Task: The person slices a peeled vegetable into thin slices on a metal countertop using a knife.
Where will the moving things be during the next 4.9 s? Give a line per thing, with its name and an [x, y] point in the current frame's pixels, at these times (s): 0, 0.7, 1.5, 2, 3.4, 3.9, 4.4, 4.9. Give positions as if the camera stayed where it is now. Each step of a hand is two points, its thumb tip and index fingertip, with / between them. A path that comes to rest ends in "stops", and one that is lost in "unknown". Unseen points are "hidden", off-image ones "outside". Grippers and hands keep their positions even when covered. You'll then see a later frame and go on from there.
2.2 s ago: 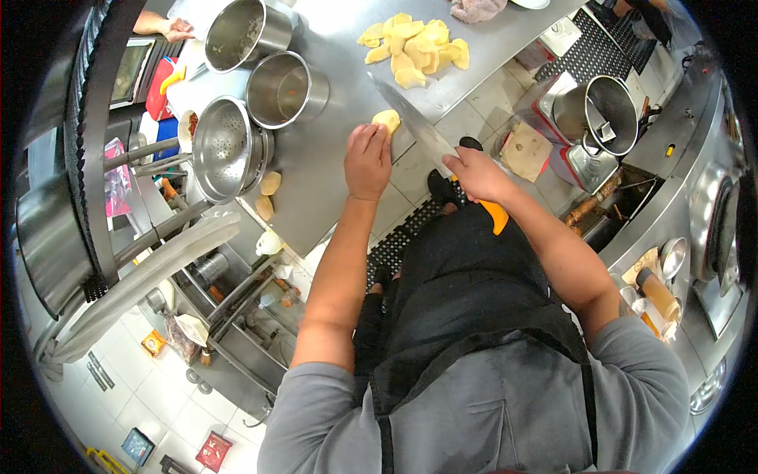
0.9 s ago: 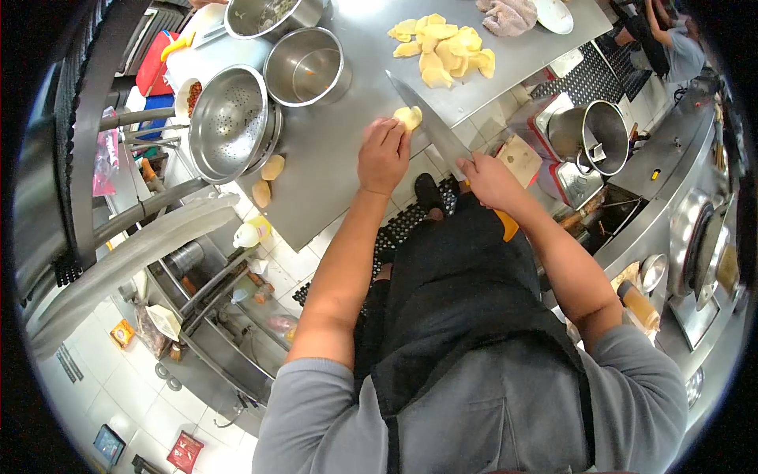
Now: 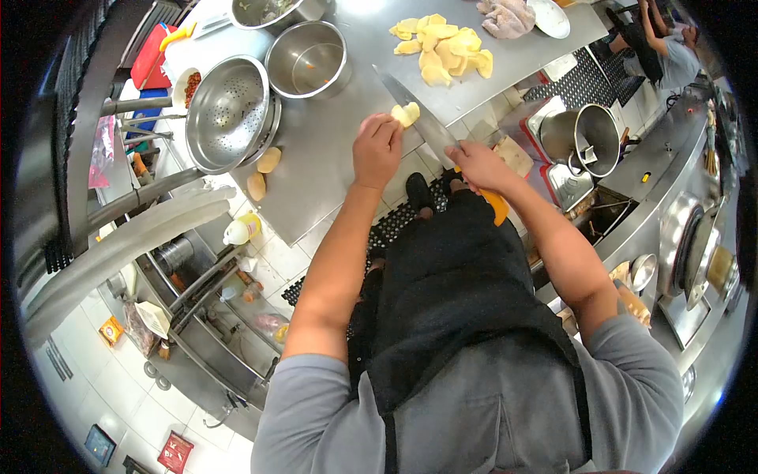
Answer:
large knife with orange handle: [437, 137] [432, 136] [435, 130] [433, 129] [455, 114] [451, 126] stops
left hand: [399, 129]/[398, 124] [399, 128]/[398, 125] [405, 125]/[405, 121] [405, 127]/[403, 124] [408, 123]/[397, 113] [414, 125]/[412, 113] stops
right hand: [446, 150]/[460, 165] [439, 146]/[446, 159] [441, 142]/[447, 153] [435, 137]/[443, 153] [463, 126]/[471, 142] [459, 136]/[467, 150] stops

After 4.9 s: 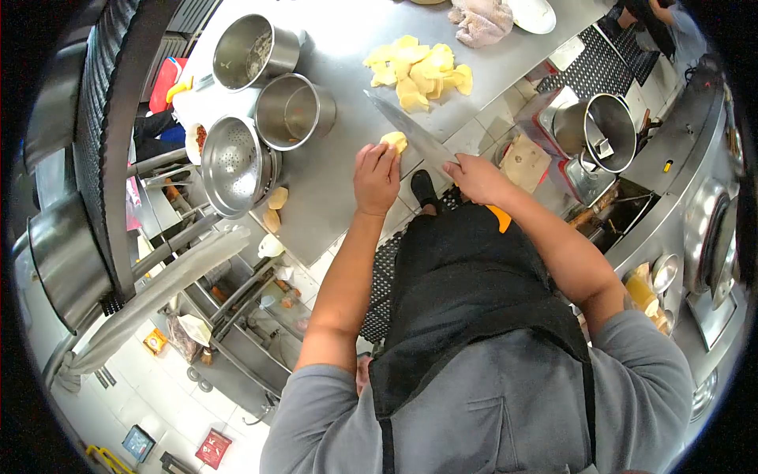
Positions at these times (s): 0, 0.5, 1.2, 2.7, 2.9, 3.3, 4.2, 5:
large knife with orange handle: [436, 153] [436, 157] [424, 152] [420, 157] [415, 156] [415, 154] [414, 158] [421, 146]
left hand: [397, 157]/[394, 146] [397, 157]/[393, 147] [390, 159]/[385, 153] [387, 159]/[384, 156] [388, 159]/[385, 156] [386, 161]/[382, 157] [382, 154]/[382, 153] [389, 137]/[402, 120]
right hand: [444, 165]/[458, 172] [443, 167]/[459, 178] [431, 162]/[448, 177] [427, 165]/[445, 172] [424, 167]/[443, 175] [421, 164]/[438, 169] [422, 169]/[441, 182] [437, 164]/[442, 162]

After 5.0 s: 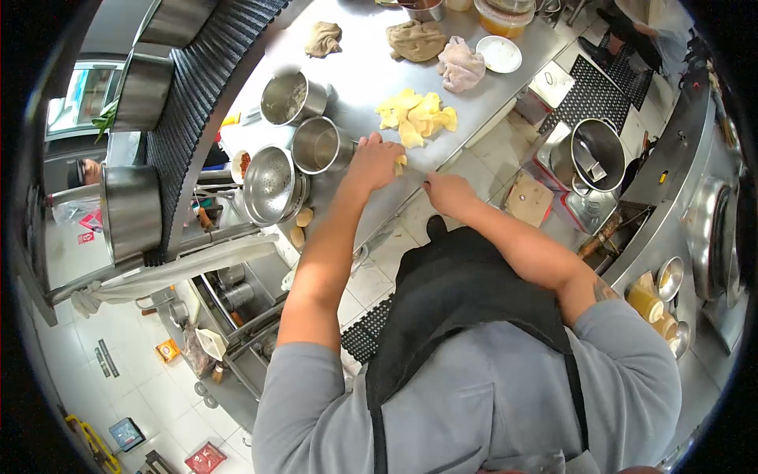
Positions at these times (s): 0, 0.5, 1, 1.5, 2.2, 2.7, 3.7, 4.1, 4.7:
large knife with orange handle: [417, 173] [420, 171] [444, 157] [500, 167] [503, 207] [506, 191] [439, 190] [439, 183] [438, 184]
left hand: [391, 165]/[401, 153] [404, 164]/[406, 165] [379, 157]/[385, 146] [391, 173]/[383, 159] [391, 128]/[379, 125] [404, 178]/[399, 163] [402, 190]/[400, 178] stops
right hand: [429, 186]/[435, 186] [438, 184]/[439, 183] [464, 175]/[473, 175] [508, 185]/[515, 192] [505, 233]/[511, 239] [511, 211]/[515, 210] [447, 197]/[457, 206] stops

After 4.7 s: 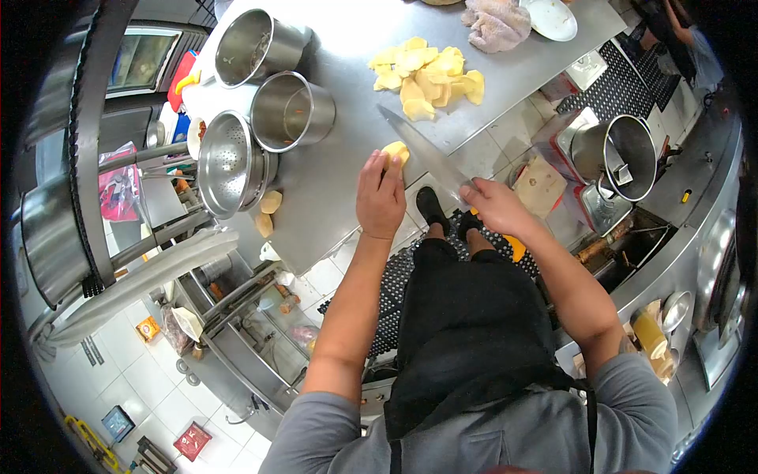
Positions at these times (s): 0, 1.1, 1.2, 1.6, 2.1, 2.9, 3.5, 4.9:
large knife with orange handle: [449, 174] [450, 177] [450, 176] [449, 175] [447, 179] [447, 182] [445, 185] [435, 181]
left hand: [398, 175]/[398, 156] [398, 174]/[397, 156] [397, 176]/[398, 157] [396, 173]/[396, 156] [397, 174]/[397, 158] [390, 171]/[388, 161] [392, 172]/[392, 162] [391, 172]/[387, 167]
right hand: [463, 188]/[474, 200] [462, 191]/[476, 199] [461, 191]/[477, 199] [459, 189]/[475, 196] [460, 194]/[476, 202] [457, 194]/[472, 203] [454, 198]/[469, 205] [446, 195]/[464, 202]

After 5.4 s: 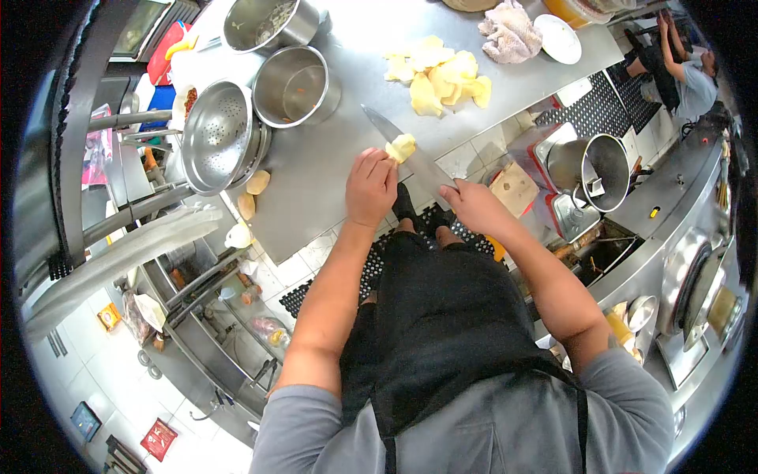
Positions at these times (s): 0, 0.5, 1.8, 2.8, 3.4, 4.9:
large knife with orange handle: [431, 175] [426, 174] [418, 175] [448, 154] [426, 99] [434, 87]
peeled yellow vegetable piece: [399, 149] [399, 151] [388, 133] [370, 156] [363, 162] [363, 162]
left hand: [395, 165]/[392, 162] [395, 166]/[393, 163] [386, 152]/[386, 147] [370, 162]/[361, 149] [333, 234]/[324, 222] outside
right hand: [442, 189]/[455, 197] [435, 185]/[450, 193] [427, 193]/[439, 206] [460, 168]/[465, 162] [440, 115]/[445, 108] [479, 133]/[472, 124]

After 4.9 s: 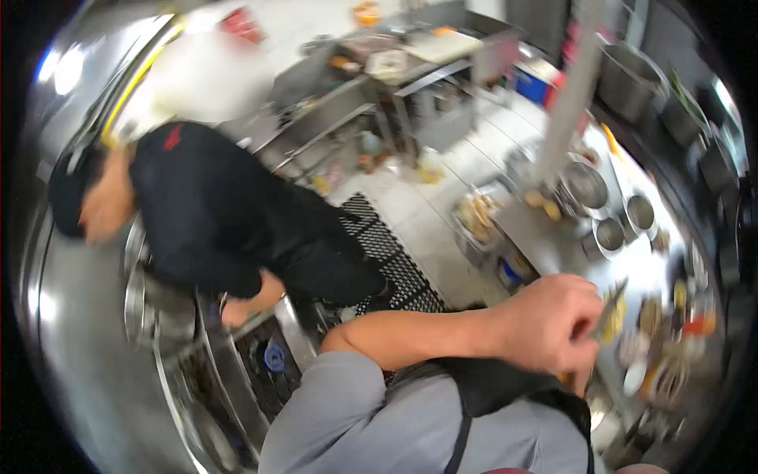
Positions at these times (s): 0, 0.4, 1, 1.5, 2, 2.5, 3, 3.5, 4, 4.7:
large knife with orange handle: [606, 314] [585, 337] [560, 333] [563, 330] [563, 329] [564, 330] [564, 325] stops
peeled yellow vegetable piece: [570, 282] [570, 282] [580, 302] stops
left hand: [582, 348]/[571, 333] [609, 313]/[612, 307] [574, 304]/[584, 301] [573, 305]/[581, 305] [574, 305]/[581, 305] [574, 305]/[580, 305] [575, 306]/[580, 306] [574, 304]/[580, 302] [575, 304]/[580, 303] [570, 302]/[574, 300]
right hand: [586, 344]/[586, 341] [572, 348]/[570, 350] [556, 340]/[547, 348] [560, 337]/[548, 342] [559, 336]/[547, 342] [559, 337]/[548, 344] [559, 333]/[548, 340] stops

